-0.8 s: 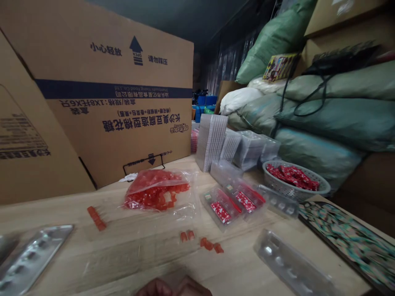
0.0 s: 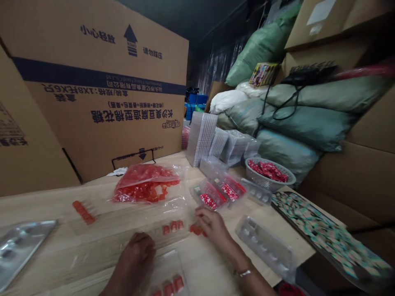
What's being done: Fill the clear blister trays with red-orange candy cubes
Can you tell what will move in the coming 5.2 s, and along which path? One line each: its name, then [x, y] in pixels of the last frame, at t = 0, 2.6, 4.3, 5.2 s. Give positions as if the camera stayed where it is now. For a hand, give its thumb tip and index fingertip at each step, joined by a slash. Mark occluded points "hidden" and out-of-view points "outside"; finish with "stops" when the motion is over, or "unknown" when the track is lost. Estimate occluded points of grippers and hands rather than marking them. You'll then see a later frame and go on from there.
left hand: [152, 247]/[156, 252] [144, 259]/[151, 259] outside outside
right hand: [197, 218]/[192, 220] [167, 237]/[160, 237] outside outside

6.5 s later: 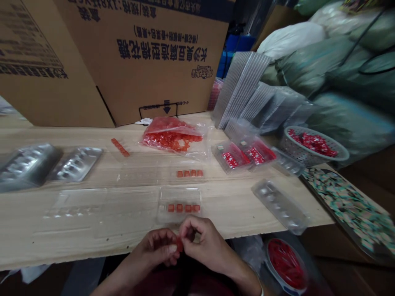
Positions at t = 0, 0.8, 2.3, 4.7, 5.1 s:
large clear blister tray: [180, 206] [180, 206] [180, 206] hidden [188, 200]
handful of red-orange candy cubes: hidden hidden hidden [181, 142] [155, 176]
red-orange candy cube: [178, 244] [160, 208] hidden hidden hidden
left hand: [179, 245]/[179, 248] [148, 214]/[151, 212] [157, 218]/[159, 225] unknown
right hand: [180, 240]/[181, 240] [160, 211]/[156, 207] [184, 150]/[184, 149] [182, 147]/[178, 145] [158, 181]/[154, 181]

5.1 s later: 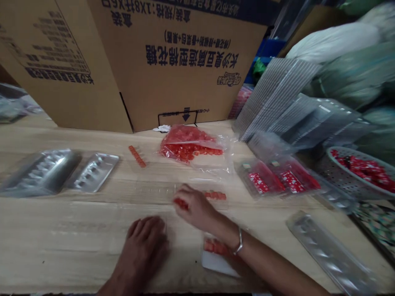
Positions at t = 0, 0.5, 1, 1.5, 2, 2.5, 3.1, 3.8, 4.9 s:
handful of red-orange candy cubes: [181, 203] [181, 229] stops
red-orange candy cube: hidden hidden [175, 212] [174, 221] [179, 223] [177, 222] [170, 218] [177, 211] [166, 187]
red-orange candy cube: hidden hidden hidden hidden hidden hidden hidden [150, 247] [146, 219]
left hand: [167, 236]/[170, 226] [163, 223]/[169, 219] [168, 215]/[173, 219] [175, 228]/[176, 219] [181, 221]/[178, 216] [182, 219]/[177, 215] [174, 223]/[168, 216] [150, 239]/[157, 240] [151, 221]/[150, 214]
right hand: [178, 201]/[175, 203] [190, 207]/[187, 213] [181, 215]/[177, 218] [180, 220]/[177, 222] [182, 222]/[180, 223] [182, 227]/[181, 228] [173, 214]/[179, 216] [180, 206]/[185, 208] [169, 189]/[166, 195]

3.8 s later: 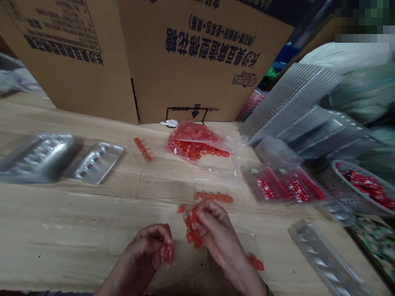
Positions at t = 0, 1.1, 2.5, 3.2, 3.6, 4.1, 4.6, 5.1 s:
red-orange candy cube: [196, 215] [175, 186] stops
red-orange candy cube: [167, 252] [159, 219] [173, 238] [169, 187] stops
red-orange candy cube: hidden hidden hidden [182, 209] [170, 218] [170, 180] [162, 185] [160, 188]
left hand: [165, 243]/[171, 243] [164, 222]/[160, 213] [175, 234]/[167, 239] [152, 210]/[157, 199] [167, 220]/[173, 211] [148, 210]/[153, 198] [147, 209]/[152, 197] unknown
right hand: [196, 209]/[199, 211] [177, 188]/[174, 194] [173, 237]/[177, 234] [179, 201]/[178, 208] [171, 220]/[171, 214] [169, 185]/[166, 187] [166, 188]/[159, 183] [209, 218]/[205, 220]

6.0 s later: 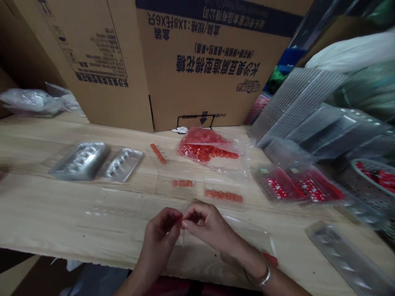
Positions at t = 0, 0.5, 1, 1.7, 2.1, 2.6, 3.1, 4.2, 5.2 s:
red-orange candy cube: [181, 220] [173, 191] [171, 182] [169, 184] [163, 184] stops
red-orange candy cube: hidden hidden hidden hidden [211, 223] [200, 223] [180, 253] [159, 185] [156, 183]
left hand: [183, 221]/[183, 220] [161, 205]/[164, 194] [156, 204]/[164, 197] [157, 203]/[163, 198] [165, 193]/[169, 188] [192, 212]/[195, 206] [178, 263]/[175, 261] [140, 211]/[138, 208] [161, 183]/[161, 185]
right hand: [184, 222]/[184, 223] [170, 197]/[169, 197] [167, 184]/[166, 185] [172, 186]/[169, 189] [218, 232]/[211, 231] [204, 226]/[202, 228] [180, 258]/[180, 258] [159, 185]/[158, 187] [210, 221]/[204, 220]

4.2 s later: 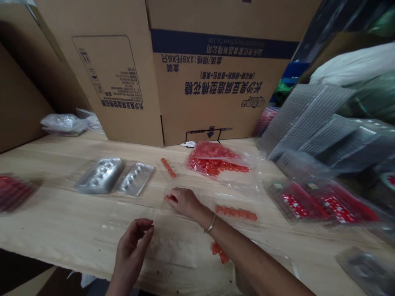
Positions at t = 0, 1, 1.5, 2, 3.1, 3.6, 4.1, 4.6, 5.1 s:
red-orange candy cube: hidden [218, 235] [207, 231] [195, 237] hidden [194, 246] stops
red-orange candy cube: hidden hidden hidden hidden hidden hidden [191, 277] [182, 246] [186, 239]
left hand: [153, 226]/[150, 222] [172, 197]/[172, 199] [199, 233]/[197, 224] [199, 237]/[194, 237] unknown
right hand: [170, 199]/[169, 201] [223, 239]/[216, 238] [213, 237]/[213, 238] [195, 241]/[198, 235] unknown

